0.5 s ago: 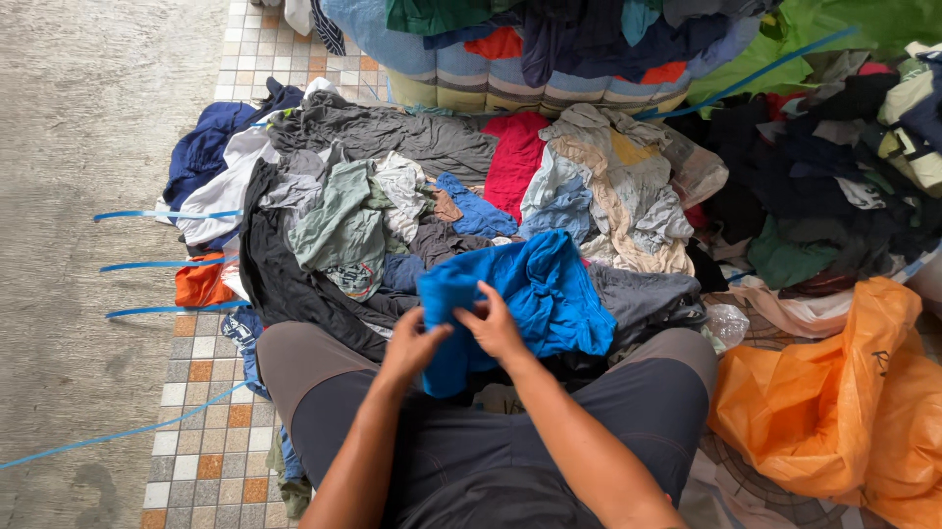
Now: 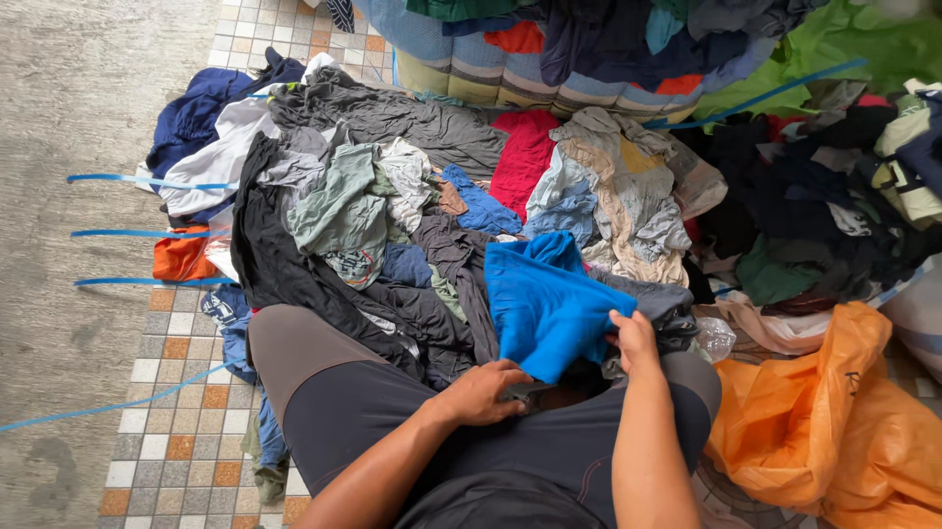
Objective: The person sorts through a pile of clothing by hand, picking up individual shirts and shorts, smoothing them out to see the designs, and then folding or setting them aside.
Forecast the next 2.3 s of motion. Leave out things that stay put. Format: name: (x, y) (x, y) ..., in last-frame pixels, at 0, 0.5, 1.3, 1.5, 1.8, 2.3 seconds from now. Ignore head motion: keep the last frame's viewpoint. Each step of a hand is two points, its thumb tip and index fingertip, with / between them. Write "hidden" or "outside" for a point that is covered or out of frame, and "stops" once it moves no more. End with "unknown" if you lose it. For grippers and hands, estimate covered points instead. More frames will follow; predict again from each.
bright blue shirt: (548, 309) (570, 309) (554, 299) (557, 299) (542, 301) (511, 254)
left hand: (528, 415)/(537, 388) (533, 408)/(534, 391) (510, 405)/(506, 388) (509, 400)/(505, 384) (513, 384)/(506, 378) (499, 301)/(483, 281)
right hand: (607, 308)/(630, 306) (641, 307)/(666, 308) (562, 307)/(610, 304) (563, 314)/(605, 305) (579, 287)/(580, 283) (596, 285)/(601, 288)

